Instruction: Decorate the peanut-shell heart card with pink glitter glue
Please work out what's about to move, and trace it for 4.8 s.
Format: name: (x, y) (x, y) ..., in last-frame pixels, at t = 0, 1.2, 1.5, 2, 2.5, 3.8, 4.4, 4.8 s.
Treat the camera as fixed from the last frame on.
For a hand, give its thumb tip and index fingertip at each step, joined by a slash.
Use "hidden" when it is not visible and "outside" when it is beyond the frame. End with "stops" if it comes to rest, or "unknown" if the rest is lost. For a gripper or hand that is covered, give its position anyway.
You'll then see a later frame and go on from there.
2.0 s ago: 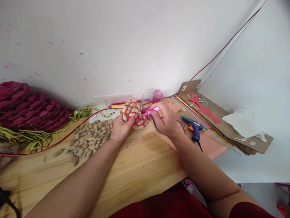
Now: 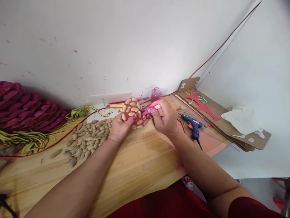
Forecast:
pink glitter glue applicator pen: (153, 109) (150, 110) (146, 113) stops
right hand: (151, 108)/(149, 109) (149, 109)/(147, 111) (145, 113)/(143, 115) stops

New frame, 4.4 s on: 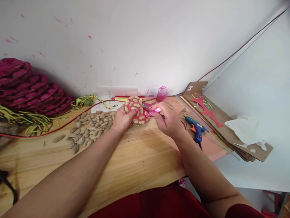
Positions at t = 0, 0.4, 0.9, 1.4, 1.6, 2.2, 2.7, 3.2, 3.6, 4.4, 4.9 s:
pink glitter glue applicator pen: (154, 111) (154, 111) (154, 111) (155, 111) (155, 111) (157, 110) (161, 106) (163, 105) (165, 104) stops
left hand: (140, 110)/(135, 109) (140, 110)/(135, 108) (139, 110)/(135, 107) (138, 110)/(133, 108) (138, 110)/(133, 108) (138, 109)/(132, 108) (137, 107)/(130, 108) (137, 107)/(128, 111) (136, 108)/(129, 111) (138, 109)/(132, 110) (138, 110)/(131, 113)
right hand: (153, 111)/(151, 113) (153, 111)/(151, 113) (154, 110)/(152, 112) (154, 110)/(152, 112) (154, 110)/(152, 112) (156, 109)/(154, 110) (164, 102)/(161, 104) (167, 100)/(163, 103) (170, 99)/(165, 102) (167, 102)/(164, 107) (171, 98)/(167, 104)

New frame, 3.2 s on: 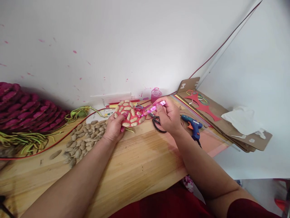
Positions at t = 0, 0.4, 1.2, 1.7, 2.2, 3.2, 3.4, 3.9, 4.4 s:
red heart card covered with peanut shells: (128, 116) (129, 115) (131, 116) (132, 116) stops
left hand: (130, 113)/(123, 117) (130, 114)/(123, 118) (131, 115)/(127, 116) (131, 115)/(125, 119) (131, 116)/(126, 118) (133, 116)/(127, 117) (133, 116)/(127, 117) (133, 117)/(127, 117) (136, 118)/(130, 117)

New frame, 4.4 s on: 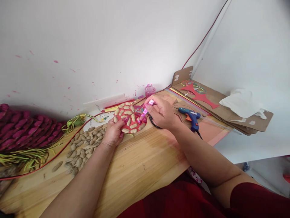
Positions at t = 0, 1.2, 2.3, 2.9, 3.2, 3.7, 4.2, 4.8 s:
pink glitter glue applicator pen: (146, 110) (145, 111) (147, 109) (146, 109) (146, 109) (147, 108) (147, 107) (149, 105)
right hand: (146, 104)/(147, 109) (144, 108)/(145, 111) (147, 103)/(147, 108) (147, 102)/(148, 107) (147, 103)/(148, 108) (148, 102)/(148, 107) (149, 100)/(149, 105) (150, 98)/(151, 103)

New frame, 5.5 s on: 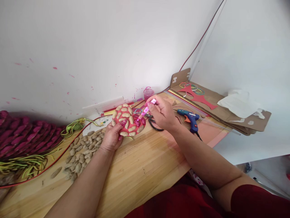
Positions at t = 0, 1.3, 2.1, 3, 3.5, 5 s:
left hand: (128, 121)/(122, 123) (126, 121)/(119, 125) (123, 116)/(120, 117) (127, 119)/(125, 117) stops
right hand: (148, 103)/(148, 108) (148, 103)/(147, 108) (146, 106)/(146, 112) (145, 108)/(145, 112) (145, 108)/(144, 112) (146, 106)/(145, 110)

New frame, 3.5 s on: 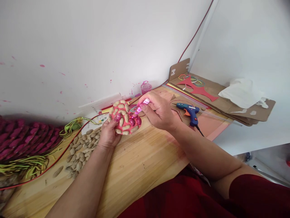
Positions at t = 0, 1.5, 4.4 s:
red heart card covered with peanut shells: (124, 118) (125, 119) outside
pink glitter glue applicator pen: (140, 108) (141, 107) (179, 109)
left hand: (122, 114)/(120, 112) (124, 115)/(121, 113) outside
right hand: (140, 104)/(140, 108) (141, 101)/(141, 106) (194, 94)/(190, 105)

